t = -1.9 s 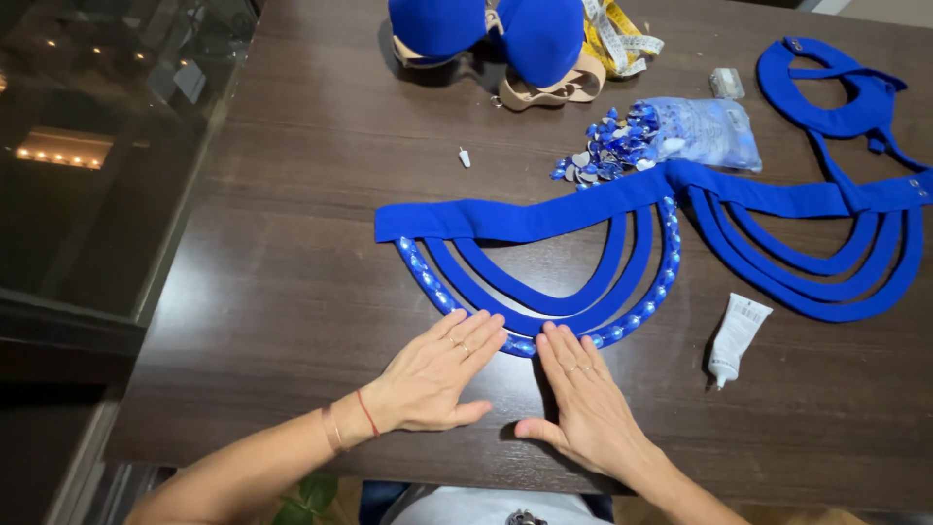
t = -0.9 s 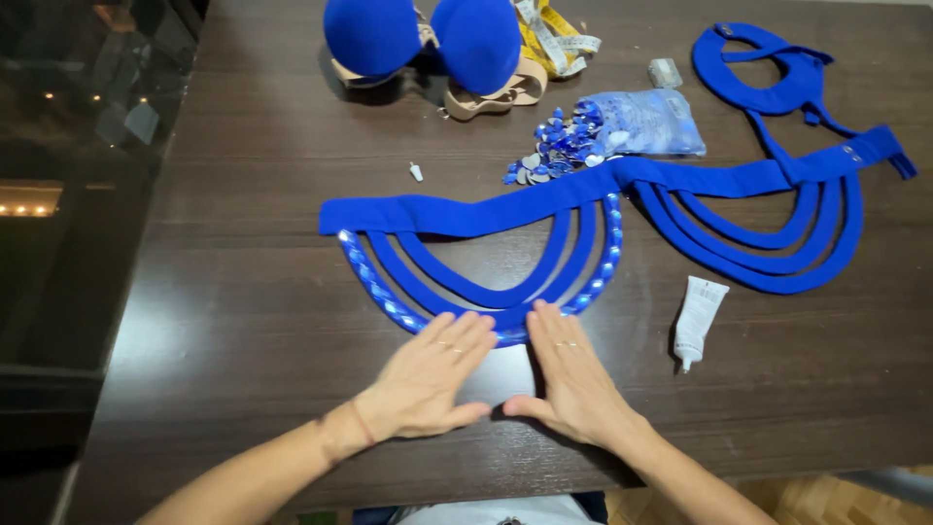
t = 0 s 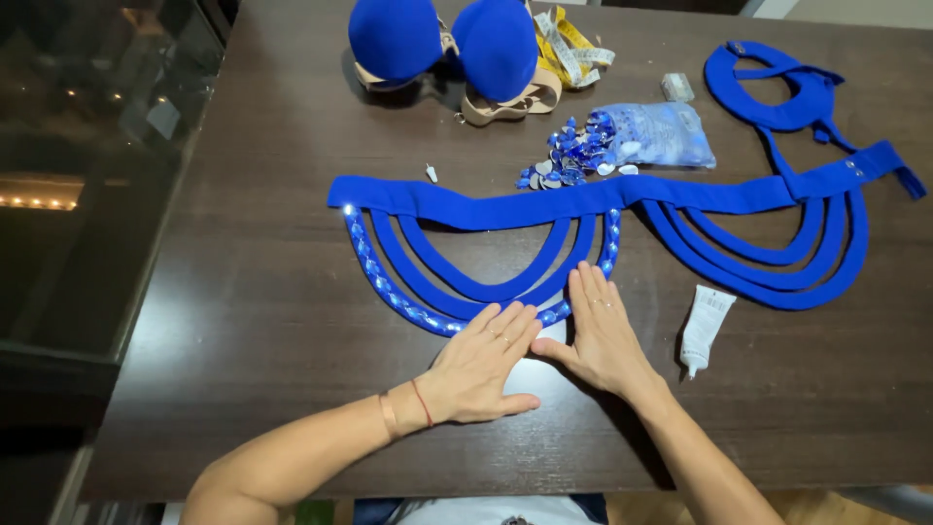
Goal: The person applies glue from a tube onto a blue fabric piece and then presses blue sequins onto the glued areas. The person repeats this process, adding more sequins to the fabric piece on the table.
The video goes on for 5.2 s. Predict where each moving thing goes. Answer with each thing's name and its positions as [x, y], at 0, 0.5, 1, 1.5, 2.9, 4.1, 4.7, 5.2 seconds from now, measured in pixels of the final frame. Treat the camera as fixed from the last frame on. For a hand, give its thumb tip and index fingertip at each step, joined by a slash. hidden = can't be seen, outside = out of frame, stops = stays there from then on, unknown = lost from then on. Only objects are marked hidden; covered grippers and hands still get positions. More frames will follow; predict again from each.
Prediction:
left hand: [540, 404]/[537, 323] [538, 400]/[531, 319] [573, 375]/[585, 302] [563, 367]/[584, 303] [410, 209]/[358, 179] [515, 313]/[487, 226] [449, 287]/[432, 226] [421, 231]/[397, 182]
right hand: [530, 351]/[574, 276] [527, 321]/[573, 262] [549, 228]/[603, 210] [555, 222]/[605, 208] [534, 218]/[595, 200] [451, 293]/[465, 231] [483, 272]/[509, 227] [526, 232]/[557, 197]

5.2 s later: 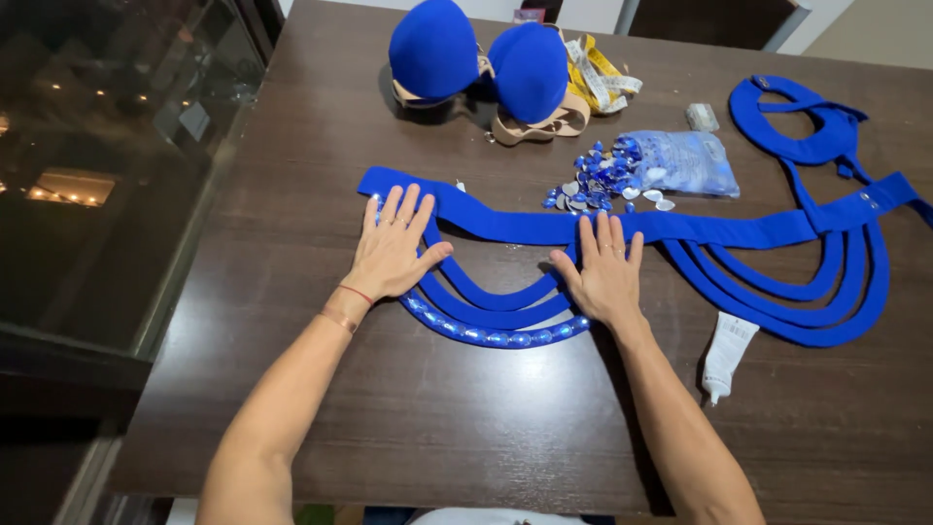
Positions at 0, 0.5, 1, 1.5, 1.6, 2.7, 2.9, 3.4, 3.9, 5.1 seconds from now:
left hand: [451, 248]/[429, 198] [443, 205]/[414, 166] [413, 194]/[385, 160] [409, 190]/[381, 153] [434, 199]/[418, 157] [465, 191]/[464, 195] [409, 171]/[401, 175] [481, 220]/[451, 219] [545, 308]/[510, 238] [547, 310]/[513, 235]
right hand: [552, 254]/[583, 221] [563, 229]/[596, 201] [551, 248]/[576, 208] [547, 217]/[548, 217] stops

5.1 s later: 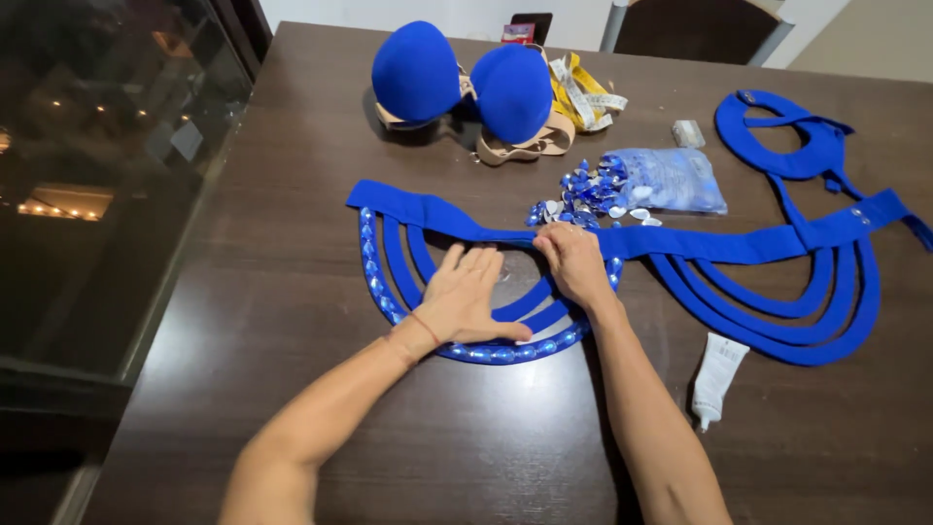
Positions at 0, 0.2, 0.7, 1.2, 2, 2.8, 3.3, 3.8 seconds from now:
blue fabric belt with loops: [609, 242] [609, 242] [609, 244] [611, 245] [611, 253] [617, 257] [660, 251] [662, 249]
left hand: [532, 335]/[498, 257] [535, 354]/[513, 269] [539, 330]/[507, 253] [523, 300]/[500, 287] [298, 182]/[304, 187] [372, 213]/[356, 171] [349, 215]/[328, 149] [327, 199]/[297, 112]
right hand: [533, 237]/[538, 242] [531, 236]/[537, 241] [534, 237]/[541, 241] [536, 238]/[541, 244] [599, 216]/[597, 208] [632, 264]/[625, 229] [695, 250]/[691, 216] [703, 247]/[700, 210]

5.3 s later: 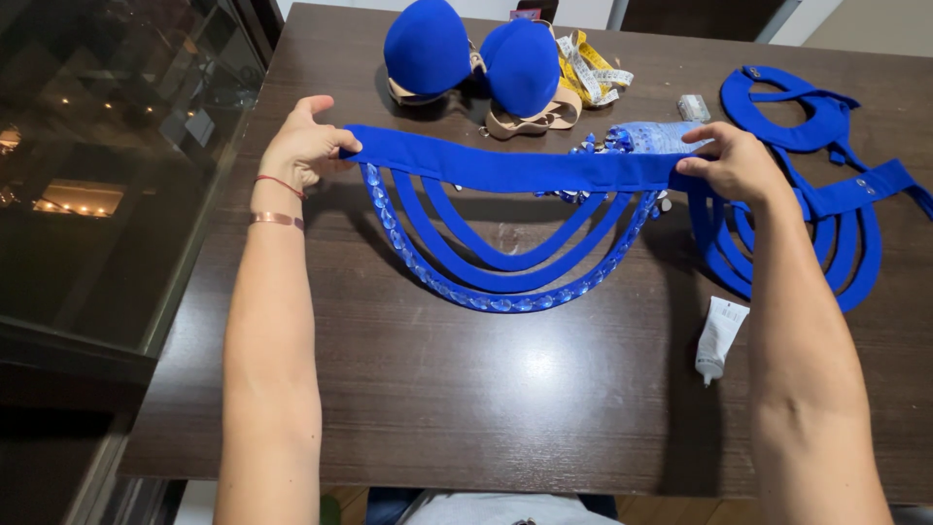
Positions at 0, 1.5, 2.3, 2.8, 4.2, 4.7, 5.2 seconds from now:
blue fabric belt with loops: [644, 172] [626, 227] [625, 223] [625, 223] [630, 225] stops
left hand: [355, 147]/[335, 100] [395, 283]/[391, 237] [458, 239]/[421, 189] [480, 286]/[450, 220] [531, 308]/[520, 288] [492, 266]/[472, 291] [493, 266]/[475, 289]
right hand: [677, 167]/[683, 141] [609, 326]/[634, 259] [553, 270]/[593, 217] [527, 306]/[558, 242] [522, 309]/[529, 291] [584, 252]/[582, 251] [580, 187]/[575, 172]

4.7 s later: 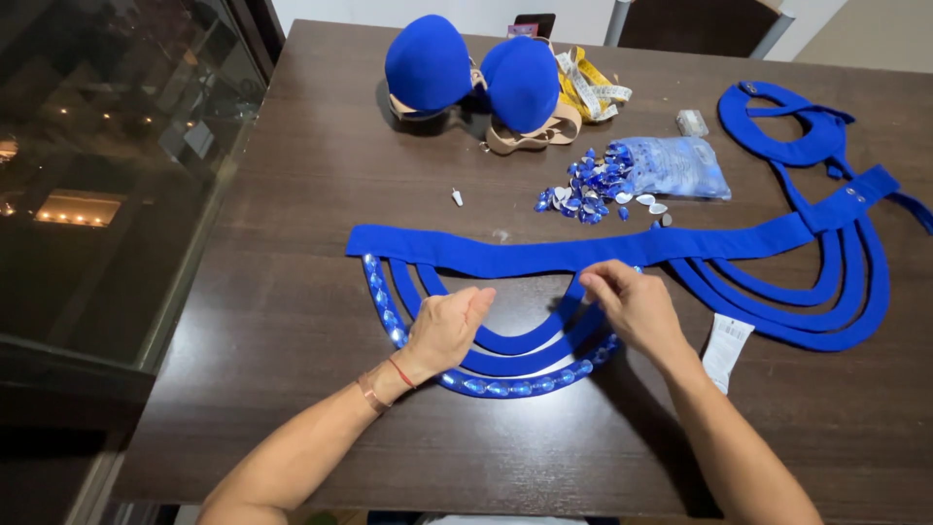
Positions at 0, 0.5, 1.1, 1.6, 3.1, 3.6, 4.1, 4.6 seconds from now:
white glue tube: [723, 353] [723, 353] [723, 353] [723, 353] [723, 353] [723, 353] [730, 354] [737, 303]
blue teardrop sequin with silver back: hidden hidden hidden [591, 234] [559, 290] [558, 286] [547, 276] [554, 287]
left hand: [489, 294]/[469, 318] [490, 295]/[472, 317] [492, 300]/[493, 297] [490, 258]/[484, 299] [572, 307]/[573, 276] [568, 297]/[567, 276] [550, 288]/[547, 272] [561, 298]/[559, 276]
right hand: [583, 278]/[581, 277] [578, 209]/[573, 194] [581, 202]/[578, 201] [593, 243]/[589, 227] [567, 284]/[566, 288] [597, 294]/[607, 279] [701, 358]/[776, 327] [723, 299]/[716, 290]

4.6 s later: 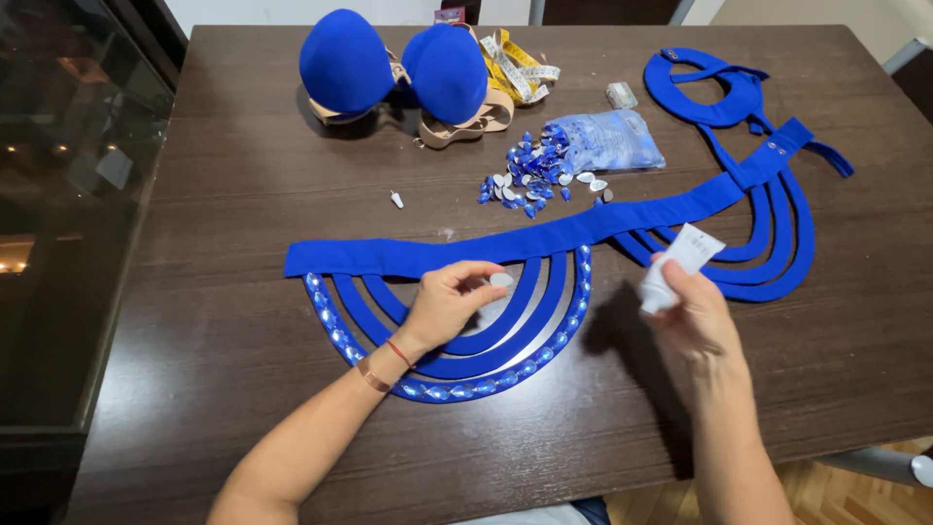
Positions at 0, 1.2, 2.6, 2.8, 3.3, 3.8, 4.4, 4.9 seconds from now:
white glue tube: [676, 270] [588, 313] [590, 319] [593, 320] [597, 320] [593, 295] [637, 284] [650, 303]
blue teardrop sequin with silver back: [500, 280] [516, 297] stops
left hand: [509, 291]/[504, 269] [526, 311]/[521, 288] [526, 308]/[519, 284] [525, 307]/[518, 283] [524, 306]/[517, 281] [523, 308]/[516, 282] [514, 303]/[506, 282] [517, 305]/[509, 286]
right hand: [664, 267]/[657, 259] [542, 299]/[569, 295] [547, 300]/[573, 300] [550, 300]/[576, 301] [557, 299]/[581, 301] [558, 287]/[575, 273] [622, 298]/[641, 256] [644, 294]/[695, 251]

